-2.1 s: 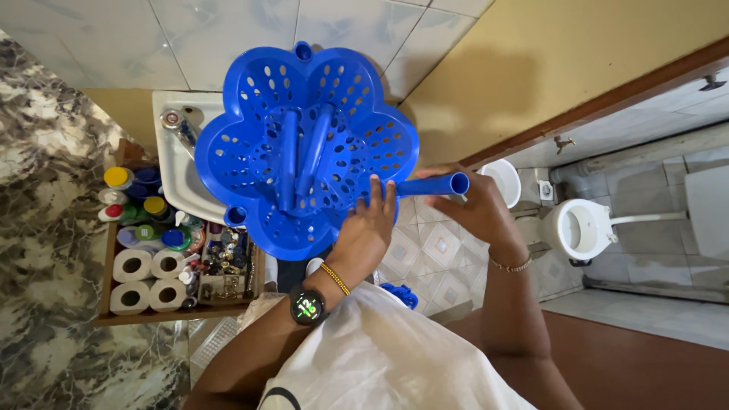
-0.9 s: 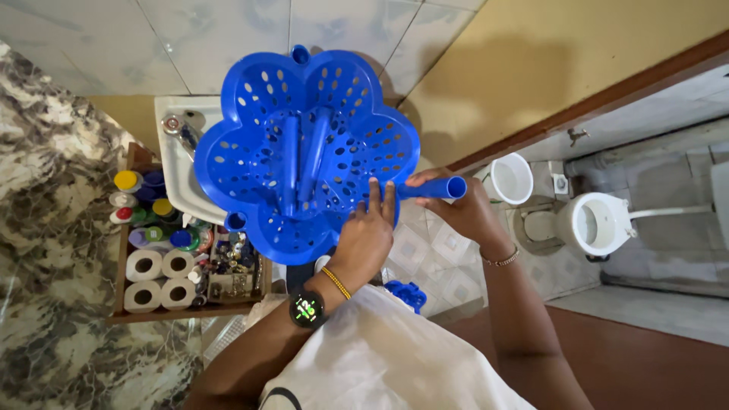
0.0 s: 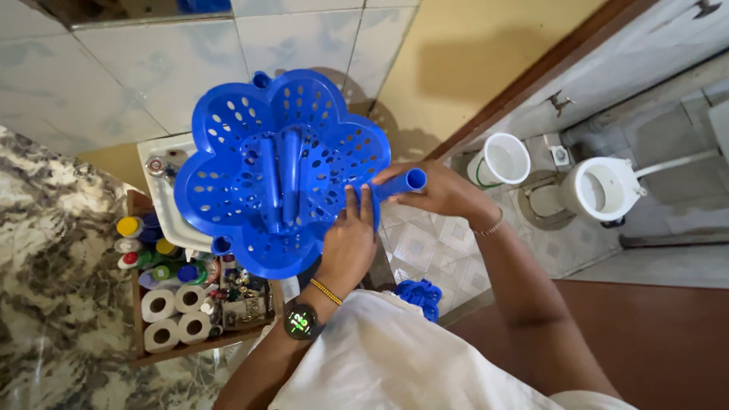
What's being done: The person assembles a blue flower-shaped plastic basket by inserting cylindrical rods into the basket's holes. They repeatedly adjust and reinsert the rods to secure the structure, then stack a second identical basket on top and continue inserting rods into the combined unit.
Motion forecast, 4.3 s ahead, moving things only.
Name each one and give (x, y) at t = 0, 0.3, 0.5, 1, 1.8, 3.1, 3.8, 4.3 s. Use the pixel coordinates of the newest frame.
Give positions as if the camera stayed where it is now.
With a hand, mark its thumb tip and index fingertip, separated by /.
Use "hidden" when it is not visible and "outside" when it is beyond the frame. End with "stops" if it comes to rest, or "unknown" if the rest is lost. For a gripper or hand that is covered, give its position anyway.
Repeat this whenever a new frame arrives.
blue flower-shaped plastic basket: (282, 174) (287, 167) (291, 171) (292, 170) (292, 168) (266, 157) (251, 166) (267, 167)
blue plastic rod: (401, 184) (405, 182) (408, 189) (413, 186) (389, 179) (389, 179) (389, 179) (387, 171)
left hand: (367, 233)/(362, 185) (367, 232)/(363, 187) (363, 223)/(365, 191) (363, 224)/(361, 191) (342, 224)/(317, 185) (189, 203)/(150, 187) (265, 218)/(212, 187) (347, 226)/(338, 185)
right hand: (390, 202)/(381, 182) (388, 203)/(386, 185) (386, 205)/(385, 187) (382, 205)/(390, 185) (380, 161)/(374, 155) (361, 130)/(350, 131) (407, 140)/(391, 124) (385, 170)/(372, 179)

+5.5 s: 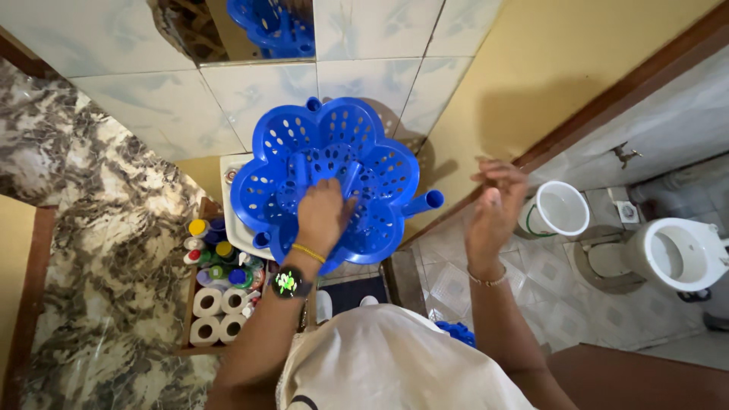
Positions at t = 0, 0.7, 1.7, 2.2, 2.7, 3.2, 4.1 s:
blue flower-shaped plastic basket: (325, 182) (325, 182) (337, 184) stops
blue plastic rod: (349, 182) (308, 211) (199, 240) (191, 246) (184, 246) (194, 241) (180, 244)
left hand: (355, 205)/(337, 196) (298, 242)/(305, 227) (271, 254)/(250, 237) (277, 257)/(258, 241) (274, 257)/(256, 242) (273, 257)/(254, 244) (275, 259)/(267, 239)
right hand: (492, 188)/(493, 175) (396, 240)/(388, 236) (264, 167)/(273, 199) (254, 195)/(269, 216) (235, 242)/(264, 247) (240, 246)/(260, 254) (232, 226)/(253, 239)

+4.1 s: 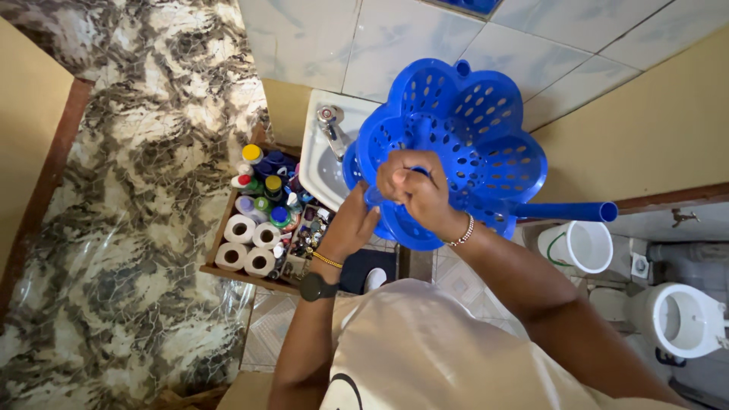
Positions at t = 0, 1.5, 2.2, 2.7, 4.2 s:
blue plastic rod: (391, 190) (391, 189) (378, 188) (435, 183) (390, 184)
left hand: (380, 208)/(374, 184) (375, 203)/(377, 182) (356, 197)/(350, 181) (380, 193)/(359, 163) (366, 169)/(363, 174)
right hand: (396, 173)/(403, 192) (398, 185)/(405, 202) (402, 234)/(406, 206) (385, 234)/(393, 184) (393, 228)/(388, 188)

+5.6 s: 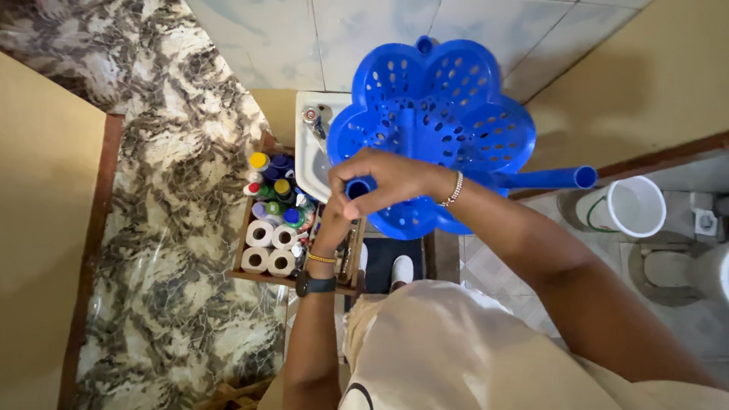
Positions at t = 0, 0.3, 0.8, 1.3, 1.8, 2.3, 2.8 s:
blue plastic rod: (358, 190) (363, 198) (368, 201) (355, 188) stops
blue plastic rod: (408, 132) (408, 132) (408, 132) (408, 132) (408, 152) (414, 128) (535, 143)
left hand: (355, 208)/(352, 185) (364, 210)/(358, 209) (367, 206)/(365, 196) (356, 204)/(353, 200) (355, 200)/(317, 167) (424, 223)/(420, 204) (475, 205)/(472, 176)
right hand: (346, 222)/(352, 210) (342, 215)/(357, 212) (342, 198)/(347, 207) (333, 182)/(341, 185) (399, 140)/(413, 124) (406, 156)/(425, 116) (519, 176)/(547, 114)

